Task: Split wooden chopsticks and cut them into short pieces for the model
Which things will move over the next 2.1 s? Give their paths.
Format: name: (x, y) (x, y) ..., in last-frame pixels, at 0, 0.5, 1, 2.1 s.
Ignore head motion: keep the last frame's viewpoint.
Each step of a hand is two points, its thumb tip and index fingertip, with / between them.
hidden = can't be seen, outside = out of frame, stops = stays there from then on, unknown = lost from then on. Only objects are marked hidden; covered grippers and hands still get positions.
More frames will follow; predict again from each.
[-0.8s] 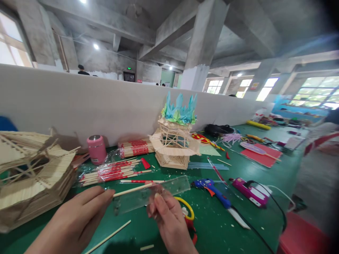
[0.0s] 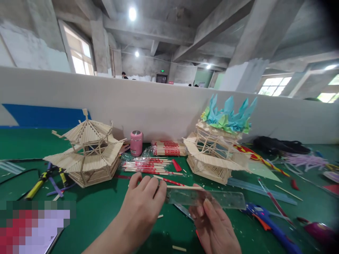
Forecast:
clear plastic ruler: (206, 198) (197, 199) (148, 209) (151, 196)
wooden chopstick: (177, 187) (159, 189) (124, 234) (147, 226)
shears with red and yellow handles: (221, 234) (221, 234) (221, 234) (207, 230)
left hand: (155, 191)/(165, 184) (147, 197)/(154, 201) (132, 222)/(134, 229) (151, 220)/(155, 228)
right hand: (206, 200)/(200, 189) (197, 195)/(187, 191) (143, 195)/(144, 194) (222, 230)/(213, 215)

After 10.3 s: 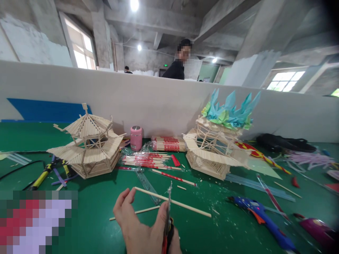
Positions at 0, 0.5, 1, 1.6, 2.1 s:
wooden chopstick: (172, 202) (169, 200) (157, 190) (138, 240) (140, 234)
shears with red and yellow handles: hidden hidden (168, 223) outside outside
left hand: (158, 198)/(136, 188) (155, 197)/(133, 188) (148, 208)/(124, 181) (137, 239)/(151, 205) (131, 243)/(149, 207)

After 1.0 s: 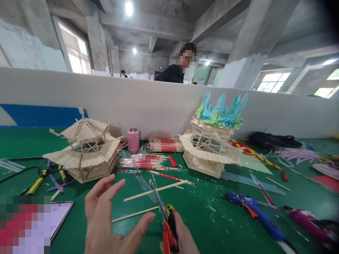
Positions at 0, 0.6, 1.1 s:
wooden chopstick: (155, 190) (138, 239) (139, 233)
shears with red and yellow handles: (167, 222) (172, 253) outside
left hand: (146, 206)/(123, 181) (136, 238)/(149, 204) (130, 242)/(147, 206)
right hand: (164, 226)/(163, 216) outside outside

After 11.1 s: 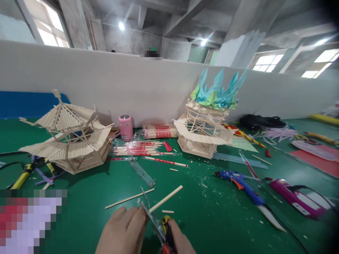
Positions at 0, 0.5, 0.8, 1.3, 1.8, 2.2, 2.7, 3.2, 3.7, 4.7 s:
wooden chopstick: (150, 211) (144, 216) (140, 206) (135, 194) (133, 198) (132, 198) (133, 208) (136, 216) (138, 204) (144, 210)
short wooden chopstick piece: hidden (154, 150) hidden hidden hidden hidden (136, 197) (131, 216) (137, 206) (144, 213)

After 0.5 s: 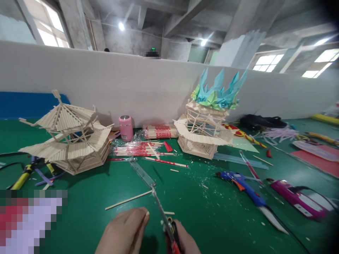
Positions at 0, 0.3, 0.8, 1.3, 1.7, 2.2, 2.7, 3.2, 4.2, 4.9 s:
wooden chopstick: (144, 217) (140, 208) (136, 195) (134, 199) (133, 199) (134, 209) (137, 217) (139, 205) (144, 211) (143, 212)
short wooden chopstick piece: (154, 151) hidden hidden hidden hidden (136, 199) (131, 217) (137, 207) (145, 214) (144, 214)

